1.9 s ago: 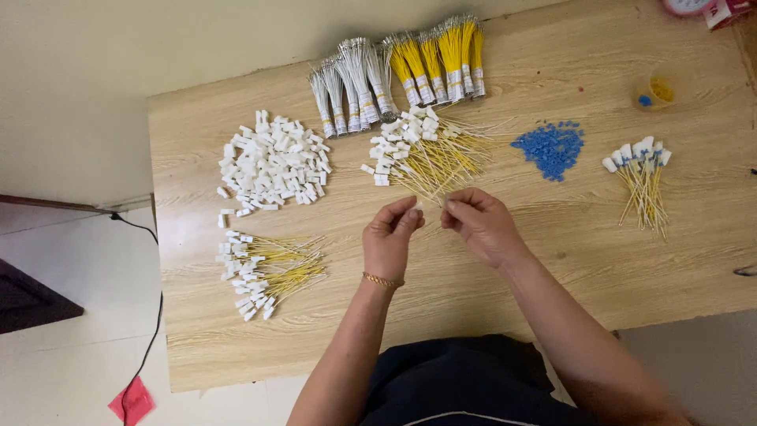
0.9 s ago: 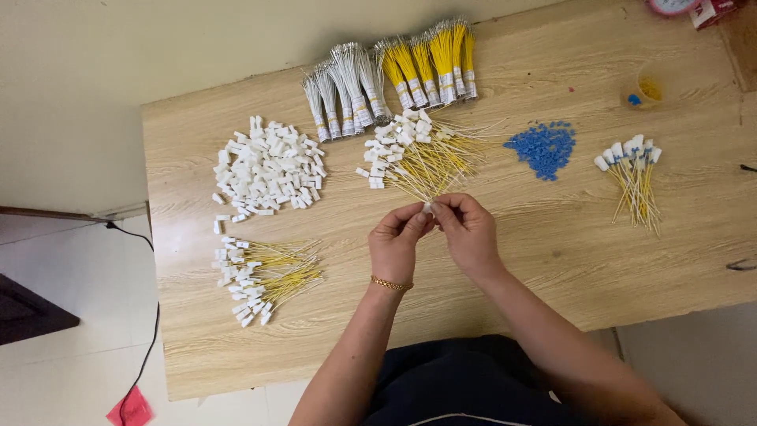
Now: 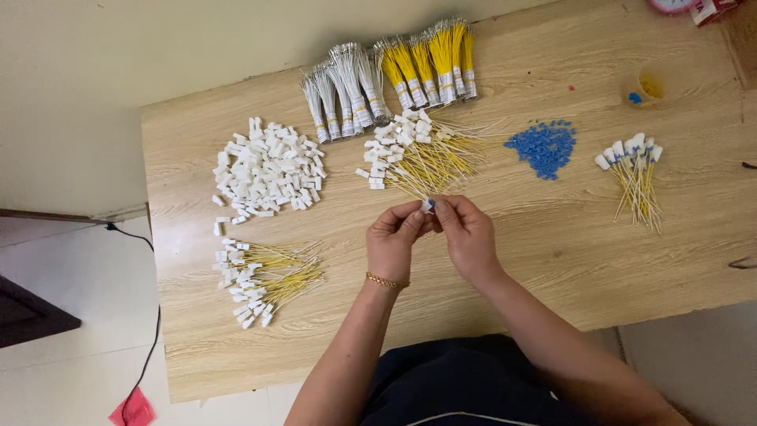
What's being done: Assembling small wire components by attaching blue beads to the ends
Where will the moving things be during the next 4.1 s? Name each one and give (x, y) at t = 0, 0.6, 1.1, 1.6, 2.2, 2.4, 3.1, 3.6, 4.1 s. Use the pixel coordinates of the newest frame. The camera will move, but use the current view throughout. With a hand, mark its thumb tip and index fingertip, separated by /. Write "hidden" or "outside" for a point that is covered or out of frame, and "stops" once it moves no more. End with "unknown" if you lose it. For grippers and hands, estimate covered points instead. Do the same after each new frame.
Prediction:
white connector with yellow and white wires: (427, 205) (419, 225) (391, 237) stops
white connector with yellow and white wires: hidden hidden hidden hidden (393, 159) (374, 166) (413, 211) (436, 205) (430, 205)
small blue bead: (432, 204) (410, 224) (396, 237) stops
left hand: (420, 215)/(421, 204) (413, 227)/(414, 219) (384, 179)/(377, 162) (394, 165)/(391, 160) (395, 166)/(389, 159) (378, 172)/(374, 161) (410, 218)/(406, 206) (431, 214)/(428, 200) (425, 213)/(425, 201)
right hand: (441, 202)/(435, 201) (431, 226)/(425, 220) (535, 198)/(541, 189) (548, 183)/(552, 175) (530, 182)/(534, 176) (545, 188)/(546, 180) (518, 169)/(520, 169) (444, 199)/(448, 195) (437, 210)/(434, 202)

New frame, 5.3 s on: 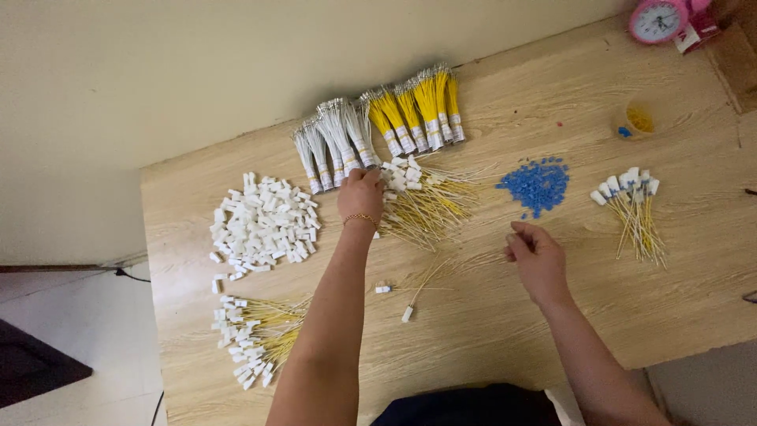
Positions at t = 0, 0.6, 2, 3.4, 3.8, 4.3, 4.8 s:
white connector with yellow and white wires: hidden (364, 194) (420, 258) (431, 264) (400, 288) (404, 296) (404, 296)
small blue bead: hidden (469, 234) hidden hidden hidden (412, 294) (412, 294)
left hand: (383, 183)/(378, 176) (363, 208)/(360, 202) (422, 265)/(415, 248) (432, 268)/(428, 253) (405, 291)/(405, 284) (394, 203)/(396, 192) (406, 213)/(403, 202)
right hand: (510, 238)/(511, 232) (474, 238)/(467, 233) (442, 269)/(443, 262) (448, 275)/(433, 259) (527, 225)/(533, 214) (524, 224)/(529, 223) (492, 243)/(495, 235)

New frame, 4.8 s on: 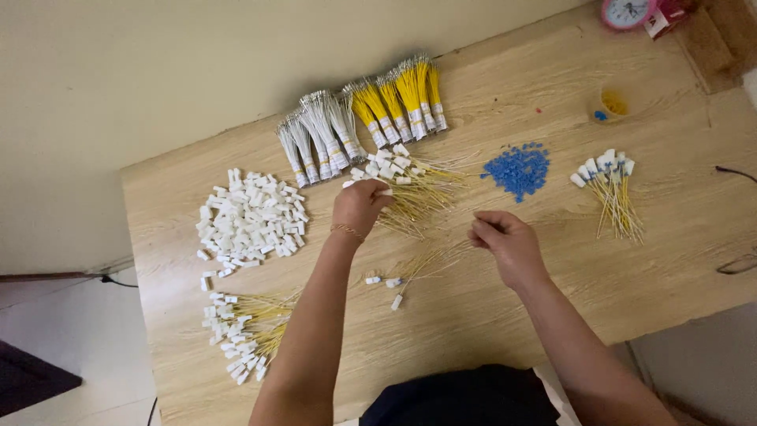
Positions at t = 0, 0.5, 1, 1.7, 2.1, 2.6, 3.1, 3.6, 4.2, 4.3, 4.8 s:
white connector with yellow and white wires: (386, 192) (405, 236) (417, 240) (404, 247) (376, 275) (376, 275) (376, 275) hidden hidden hidden hidden
white connector with yellow and white wires: hidden hidden hidden hidden hidden hidden (385, 212) (375, 261) (397, 249) (398, 250) (408, 251)
left hand: (391, 201)/(388, 190) (402, 244)/(399, 236) (413, 250)/(409, 240) (399, 252)/(396, 244) (380, 241)/(377, 238) (404, 188)/(405, 182) (384, 221)/(380, 211) (373, 265)/(372, 256) (393, 257)/(389, 244) (395, 259)/(391, 246) (403, 260)/(400, 246)
right hand: (475, 226)/(478, 218) (412, 240)/(415, 230) (417, 245)/(422, 234) (429, 248)/(428, 238) (517, 200)/(525, 198) (515, 205)/(521, 202) (523, 211)/(524, 203) (508, 207)/(508, 205) (429, 254)/(425, 236) (431, 255)/(427, 239) (432, 257)/(427, 244)

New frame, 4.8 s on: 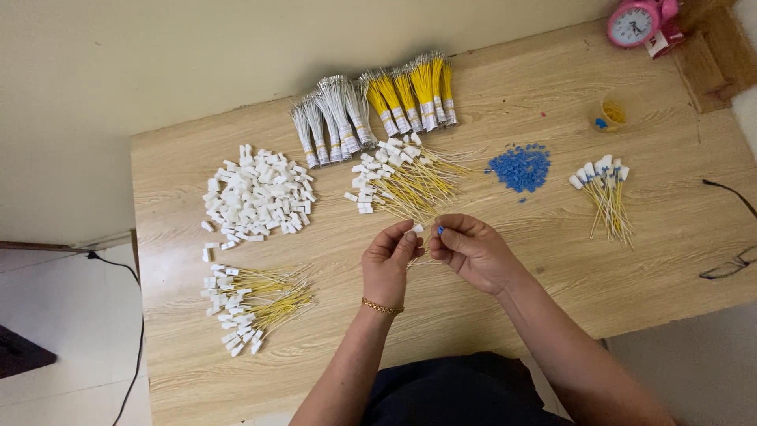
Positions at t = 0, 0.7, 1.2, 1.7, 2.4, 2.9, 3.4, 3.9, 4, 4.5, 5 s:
white connector with yellow and white wires: (418, 228) (425, 232) (418, 230) (391, 245) hidden hidden hidden hidden hidden hidden hidden
white connector with yellow and white wires: hidden hidden hidden hidden hidden hidden (427, 162) (427, 189) (422, 197) (416, 216) (411, 218)
small blue bead: (440, 230) (429, 228) (419, 225) hidden hidden hidden hidden hidden hidden hidden hidden
left hand: (412, 236)/(410, 224) (421, 241)/(418, 231) (413, 236)/(411, 227) (391, 250)/(392, 245) (410, 152)/(415, 137) (408, 142)/(416, 143) (428, 166)/(425, 161) (428, 193)/(428, 185) (420, 204)/(419, 193) (412, 220)/(412, 207) (412, 224)/(409, 210)
right hand: (441, 233)/(438, 221) (429, 231)/(431, 223) (424, 237)/(419, 225) (506, 211)/(509, 203) (522, 210)/(528, 210) (492, 191)/(493, 192) (478, 201)/(481, 201) (444, 190)/(448, 188) (436, 195)/(439, 193) (444, 207)/(436, 204) (435, 219)/(431, 210)

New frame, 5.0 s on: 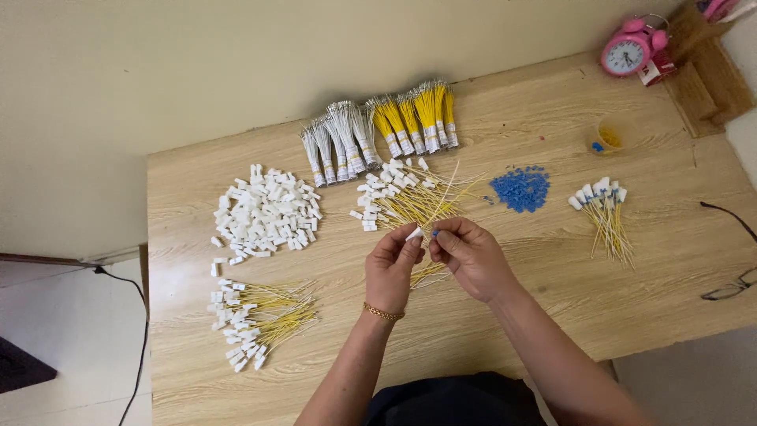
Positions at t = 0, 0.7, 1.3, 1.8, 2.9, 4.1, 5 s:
white connector with yellow and white wires: hidden hidden hidden hidden hidden (427, 214) (390, 283)
small blue bead: (435, 233) (433, 232) (430, 230) (419, 242) hidden hidden hidden
left hand: (416, 240)/(413, 226) (431, 245)/(425, 228) (422, 241)/(421, 230) (410, 249)/(410, 241) (418, 160)/(422, 164) (426, 222)/(427, 211) (393, 270)/(388, 270)
right hand: (438, 235)/(434, 226) (435, 231)/(436, 224) (433, 237)/(427, 229) (439, 251)/(430, 238) (490, 201)/(498, 196) (432, 209)/(431, 211) (483, 189)/(490, 188)

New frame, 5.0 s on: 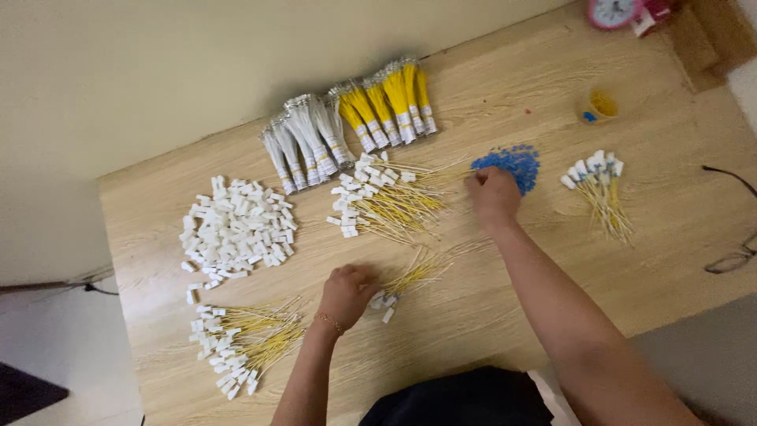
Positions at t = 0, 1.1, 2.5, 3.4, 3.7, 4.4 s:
left hand: (380, 281)/(375, 280) (404, 175)/(398, 174) (406, 266)/(401, 249) (402, 262)/(400, 248) stops
right hand: (469, 179)/(477, 176) (463, 170)/(480, 167) (409, 247)/(412, 240) (415, 264)/(404, 252) (414, 257)/(410, 245) (416, 261)/(408, 247)

